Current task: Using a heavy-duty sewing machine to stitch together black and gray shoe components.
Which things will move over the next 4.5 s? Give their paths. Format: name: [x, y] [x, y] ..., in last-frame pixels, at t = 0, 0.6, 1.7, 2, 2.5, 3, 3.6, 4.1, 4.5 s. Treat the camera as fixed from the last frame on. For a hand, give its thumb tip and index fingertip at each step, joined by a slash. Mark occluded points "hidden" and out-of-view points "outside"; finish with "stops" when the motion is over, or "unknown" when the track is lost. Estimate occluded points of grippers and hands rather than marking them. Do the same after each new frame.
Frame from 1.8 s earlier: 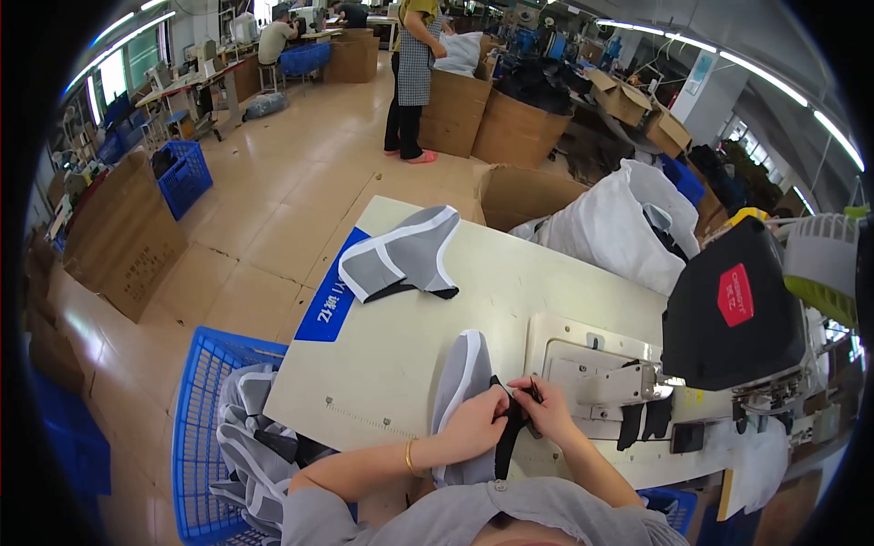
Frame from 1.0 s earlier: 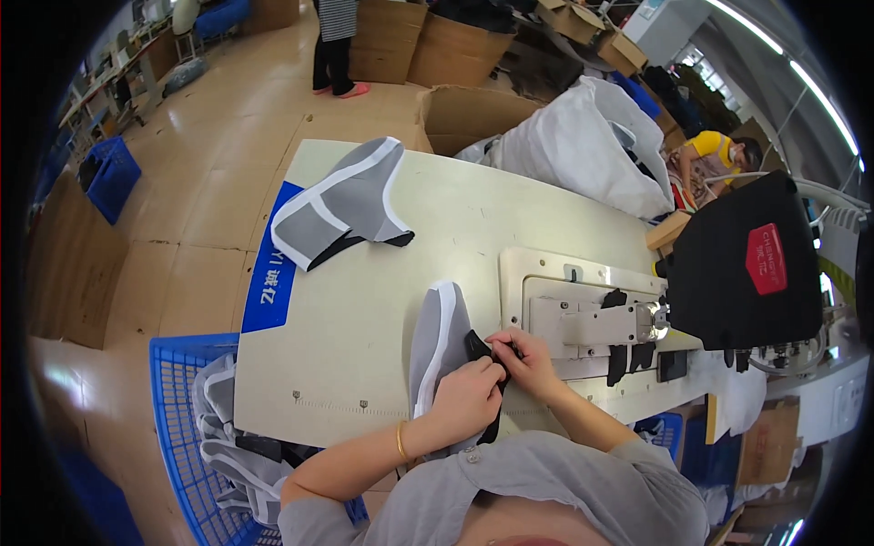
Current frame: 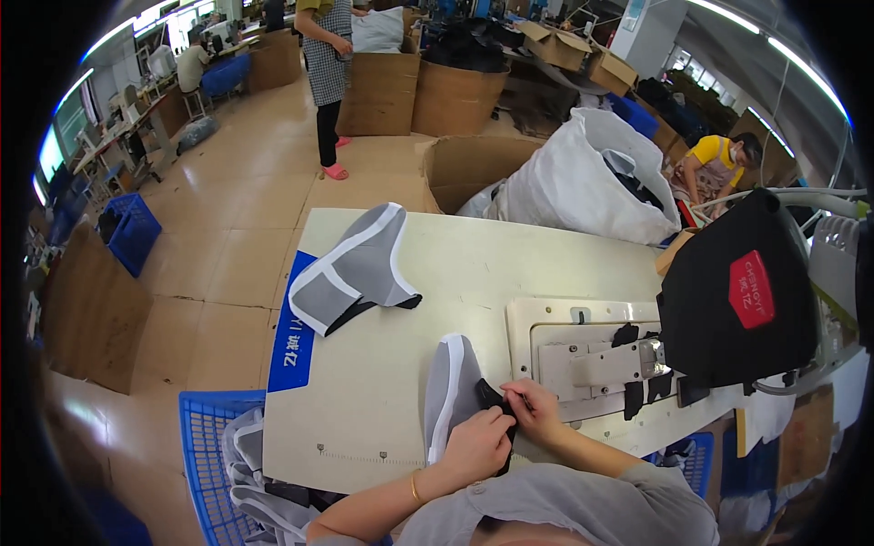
small metal thread snips: [524, 401] hidden [392, 97] [385, 102] [384, 101] [385, 106] [282, 322] [411, 373] [449, 364]
right hand: [508, 394]/[504, 387] [512, 377]/[506, 368] [391, 117]/[412, 73] [385, 124]/[406, 81] [386, 122]/[404, 78] [387, 126]/[401, 94] [279, 340]/[240, 246] [412, 395]/[386, 340] [441, 385]/[424, 342]

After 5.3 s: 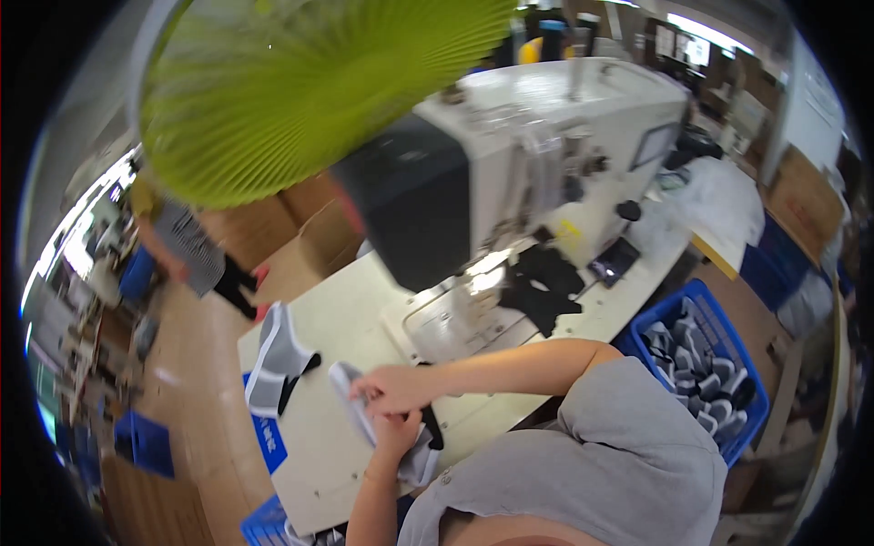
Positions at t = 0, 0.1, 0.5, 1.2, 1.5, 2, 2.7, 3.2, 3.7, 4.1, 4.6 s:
gray shoe upper with black lining: [417, 450] [375, 404] [442, 426] [480, 440] [467, 410] [486, 415] [496, 403] [488, 407] [498, 413] [491, 415] [484, 417]
small metal thread snips: hidden hidden hidden [466, 356] [464, 372] [474, 387] [450, 389] [464, 383] [478, 377] [488, 373] [486, 386]
left hand: [413, 408]/[414, 399] [415, 406]/[418, 397] [433, 422]/[439, 405] [466, 419]/[474, 404] [443, 408]/[439, 378] [468, 410]/[451, 370] [485, 410]/[449, 365] [474, 408]/[453, 383] [486, 414]/[480, 394] [474, 416]/[471, 397] [462, 413]/[462, 397]
right hand: [376, 412]/[356, 401] [411, 410]/[396, 403] [445, 382]/[430, 364] [458, 375]/[456, 373] [468, 372]/[460, 363] [480, 397]/[476, 380] [490, 369]/[492, 363] [485, 377]/[486, 362] [475, 381]/[469, 364] [491, 372]/[477, 362] [489, 383]/[478, 377]

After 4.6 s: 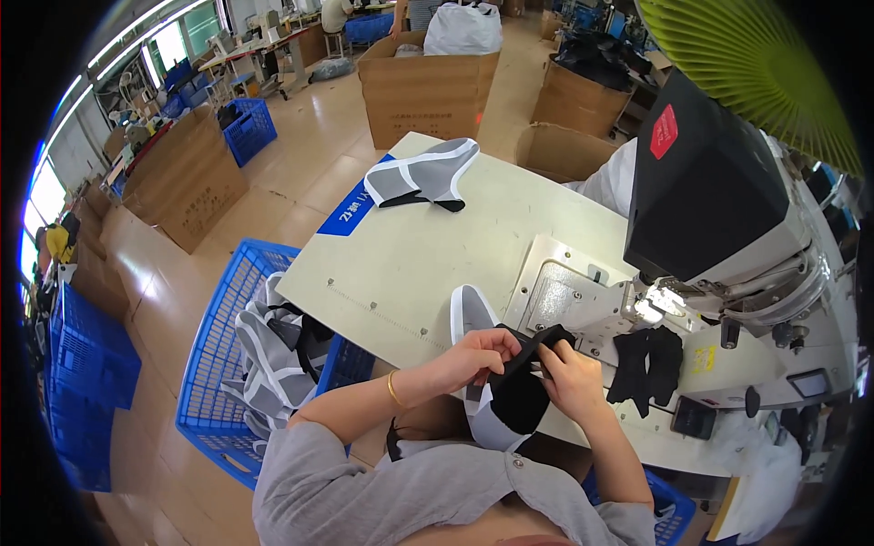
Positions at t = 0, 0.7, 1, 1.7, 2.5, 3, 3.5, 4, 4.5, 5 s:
gray shoe upper with black lining: [508, 386] [486, 386] [479, 385] [506, 387] [511, 306] [464, 328] [493, 384] [493, 383] [493, 391] [511, 393]
small metal thread snips: [538, 370] [574, 374] [577, 368] [613, 371] [550, 404] [540, 364] [591, 390] [594, 394] [589, 412] [583, 401]
left hand: [501, 364]/[515, 355] [524, 366]/[521, 354] [527, 355]/[531, 346] [532, 348]/[538, 350] [483, 245]/[483, 249] [500, 399]/[510, 371] [532, 371]/[534, 374] [539, 366]/[545, 368] [557, 388]/[553, 383] [550, 388]/[547, 382]
right hand: [542, 371]/[543, 356] [544, 376]/[552, 388] [543, 366]/[556, 380] [594, 344]/[612, 338] [524, 381]/[533, 385] [524, 353]/[526, 350] [567, 382]/[567, 372] [568, 393]/[558, 382] [572, 408]/[560, 395] [561, 398]/[557, 392]

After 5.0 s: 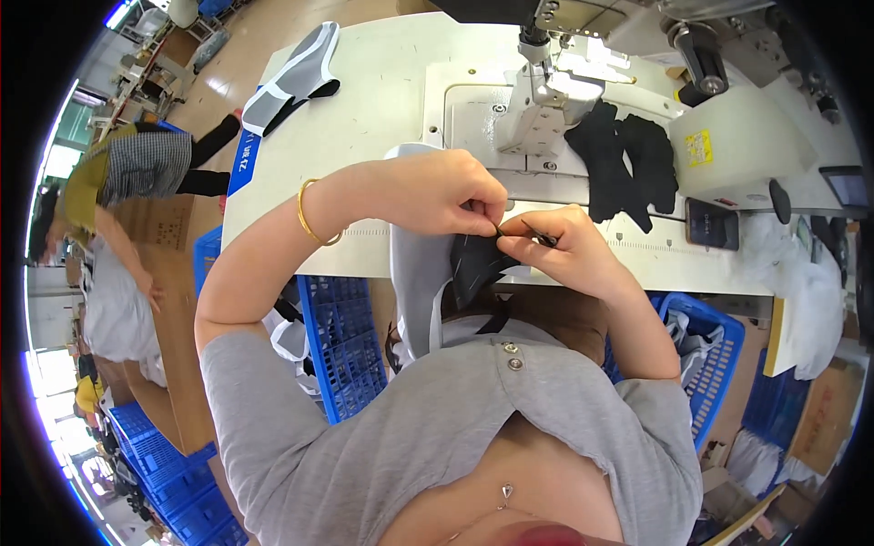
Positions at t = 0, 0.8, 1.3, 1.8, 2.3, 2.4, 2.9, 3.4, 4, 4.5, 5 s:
gray shoe upper with black lining: [440, 259] [468, 249] [482, 255] [475, 258] [466, 240] [458, 215] [448, 115] [456, 107] [463, 74] [455, 76] [462, 66]
small metal thread snips: [541, 238] [549, 252] [550, 247] [560, 252] [568, 244] [564, 230] [601, 147] [598, 143] [590, 148] [579, 157] [581, 149]
left hand: [486, 235]/[480, 228] [487, 223]/[482, 238] [501, 227]/[498, 224] [502, 244]/[485, 231] [481, 221]/[475, 210] [479, 188]/[472, 176] [525, 73]/[514, 80] [512, 46]/[504, 38] [513, 138]/[535, 107] [509, 139]/[527, 113] [507, 133]/[523, 105]
right hand: [507, 243]/[504, 236] [530, 258]/[526, 236] [523, 250]/[524, 235] [530, 252]/[532, 244] [534, 244]/[534, 242] [529, 227]/[527, 225] [555, 130]/[544, 131] [553, 128]/[543, 130] [547, 132]/[535, 123] [539, 145]/[523, 128] [540, 139]/[521, 123]

